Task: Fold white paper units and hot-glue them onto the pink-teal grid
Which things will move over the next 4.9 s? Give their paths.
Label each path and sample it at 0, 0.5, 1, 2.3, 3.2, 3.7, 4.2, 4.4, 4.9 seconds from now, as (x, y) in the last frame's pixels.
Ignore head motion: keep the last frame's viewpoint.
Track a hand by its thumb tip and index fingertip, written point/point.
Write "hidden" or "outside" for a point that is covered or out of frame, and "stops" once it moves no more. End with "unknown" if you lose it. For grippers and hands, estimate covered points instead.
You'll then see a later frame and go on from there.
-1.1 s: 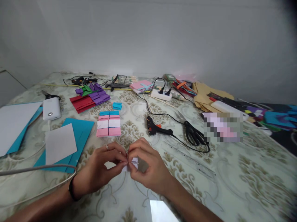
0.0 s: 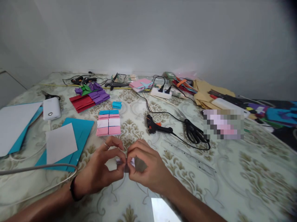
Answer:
small folded white paper: (130, 163) (131, 155) (131, 157) (126, 161) (127, 153) (125, 155) (127, 152) (123, 153) (123, 154)
left hand: (121, 163)/(125, 165) (121, 157)/(122, 153) (125, 157)/(126, 160) (121, 158)/(123, 161) (123, 156)/(128, 145) (120, 151)/(123, 150) (121, 150)/(125, 149) (119, 146)/(119, 147) (121, 149)/(122, 147)
right hand: (130, 162)/(129, 165) (139, 152)/(139, 154) (132, 159)/(130, 157) (134, 160)/(133, 162) (133, 150)/(134, 154) (131, 150)/(129, 151) (132, 148)/(128, 149) (127, 156)/(125, 151) (130, 152)/(127, 155)

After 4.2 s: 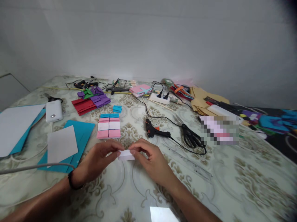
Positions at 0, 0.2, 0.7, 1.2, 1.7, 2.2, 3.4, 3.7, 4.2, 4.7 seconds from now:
small folded white paper: (126, 155) (122, 156) (123, 156) (125, 159) (122, 155) (119, 149) (123, 152) stops
black hot glue gun: (154, 130) (154, 130) (154, 130) (154, 130) (153, 130) (166, 126) (139, 155) (139, 155) (139, 155) (141, 154)
left hand: (121, 152)/(124, 152) (119, 148)/(119, 149) (121, 151)/(122, 149) (124, 157)/(124, 158) (120, 151)/(119, 154) (114, 146)/(119, 152) (114, 153)/(127, 146) stops
right hand: (131, 151)/(128, 152) (127, 158)/(124, 153) (130, 154)/(127, 157) (129, 155)/(127, 158) (159, 136)/(156, 126) (162, 131)/(161, 129) (135, 160)/(143, 163) (135, 160)/(144, 163) (137, 160)/(145, 162) (140, 158)/(147, 161)

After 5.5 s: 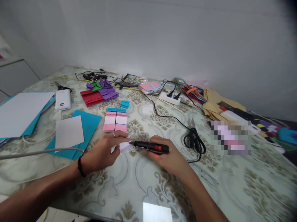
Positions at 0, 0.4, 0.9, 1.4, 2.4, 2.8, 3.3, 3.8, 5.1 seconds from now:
small folded white paper: (126, 146) (125, 146) (124, 143) (128, 147) (138, 150) (137, 152) (131, 157) (126, 160) (126, 161)
black hot glue gun: (152, 147) (153, 146) (151, 145) (149, 139) stops
left hand: (118, 144)/(132, 141) (117, 143)/(130, 140) (120, 142)/(131, 141) (126, 151)/(135, 145) (127, 153)/(142, 148) (129, 152)/(135, 154) (127, 153)/(131, 152) (123, 154)/(123, 159) (123, 155)/(121, 159)
right hand: (148, 151)/(156, 155) (149, 150)/(158, 154) (145, 147)/(153, 152) (152, 144)/(148, 134) (133, 153)/(134, 139) (132, 157)/(133, 141) (132, 153)/(131, 157) (132, 157)/(131, 161) (131, 157)/(128, 159)

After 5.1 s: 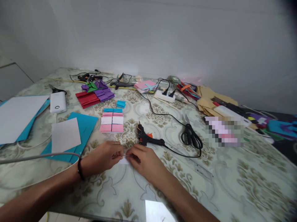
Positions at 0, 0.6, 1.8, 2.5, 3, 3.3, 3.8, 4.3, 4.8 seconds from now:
small folded white paper: (124, 160) (125, 160) (124, 156) (123, 152) (124, 155) stops
left hand: (121, 155)/(119, 159) (121, 155)/(120, 161) (121, 149)/(122, 154) (119, 150)/(122, 152) (121, 152)/(126, 152) (121, 151)/(126, 155) (120, 147)/(124, 153) (118, 153)/(122, 157) (118, 161)/(119, 159)
right hand: (129, 156)/(125, 158) (129, 157)/(127, 161) (129, 155)/(126, 156) (127, 168)/(120, 167) (130, 154)/(128, 155) (130, 155)/(127, 157) (128, 155)/(125, 155) (127, 154)/(124, 156) (126, 158)/(123, 156)

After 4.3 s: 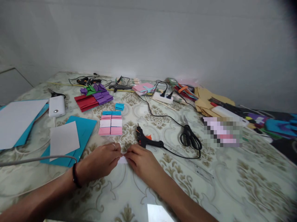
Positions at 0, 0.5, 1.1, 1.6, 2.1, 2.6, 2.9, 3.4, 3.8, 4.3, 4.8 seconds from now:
small folded white paper: (123, 160) (123, 159) (123, 158) (124, 159) (124, 158) (122, 155) (122, 153) (122, 153) (122, 156) stops
black hot glue gun: (145, 139) (145, 139) (145, 139) (145, 139) (144, 140) (158, 130) (156, 142) (141, 152) (139, 153) stops
left hand: (117, 156)/(121, 160) (117, 164)/(119, 162) (116, 159)/(117, 160) (119, 158)/(125, 155) (120, 161)/(128, 155) (120, 160)/(127, 151) (117, 159)/(126, 148) (117, 161)/(128, 149) (122, 160)/(129, 151) stops
right hand: (127, 157)/(124, 159) (126, 160)/(123, 159) (128, 158)/(128, 160) (130, 151)/(129, 153) (151, 145)/(146, 135) (156, 135)/(156, 133) (148, 146)/(154, 149) (138, 157)/(142, 158) (135, 158)/(141, 160) (137, 157)/(140, 158) (136, 157)/(139, 157)

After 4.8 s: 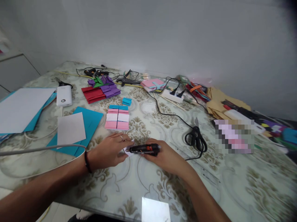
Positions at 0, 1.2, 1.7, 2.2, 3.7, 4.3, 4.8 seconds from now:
black hot glue gun: (145, 149) (151, 146) (153, 144) (154, 144) (160, 132) (163, 133) (163, 133)
left hand: (126, 153)/(134, 146) (126, 152)/(135, 146) (126, 152)/(134, 145) (126, 152)/(134, 145) (125, 152)/(130, 149) stops
right hand: (141, 153)/(145, 154) (150, 150)/(151, 151) (151, 149)/(153, 150) (150, 150)/(155, 152) (155, 135)/(152, 132) (138, 149)/(131, 151) (140, 151)/(131, 153)

